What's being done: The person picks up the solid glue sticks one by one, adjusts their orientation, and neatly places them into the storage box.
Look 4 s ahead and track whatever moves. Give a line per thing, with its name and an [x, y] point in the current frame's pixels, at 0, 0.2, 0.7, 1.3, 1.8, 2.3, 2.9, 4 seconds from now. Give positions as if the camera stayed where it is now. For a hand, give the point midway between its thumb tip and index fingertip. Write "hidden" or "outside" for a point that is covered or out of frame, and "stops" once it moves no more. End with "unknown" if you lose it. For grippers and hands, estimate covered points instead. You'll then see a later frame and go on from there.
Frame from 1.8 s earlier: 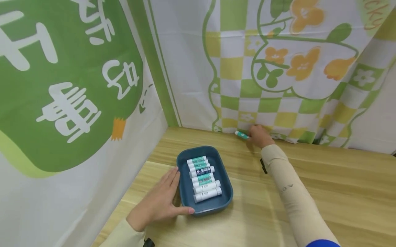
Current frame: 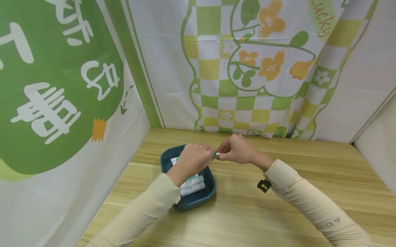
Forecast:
teal and white glue stick: [212, 156] [209, 150] [201, 136] [201, 145] [197, 171] [191, 190] [193, 195] [194, 195]
left hand: [207, 155] [207, 151] [197, 134] [195, 152] [172, 178] unknown
right hand: [210, 156] [209, 151] [203, 144] [201, 151] [198, 172] [194, 186] [194, 191] [196, 182]

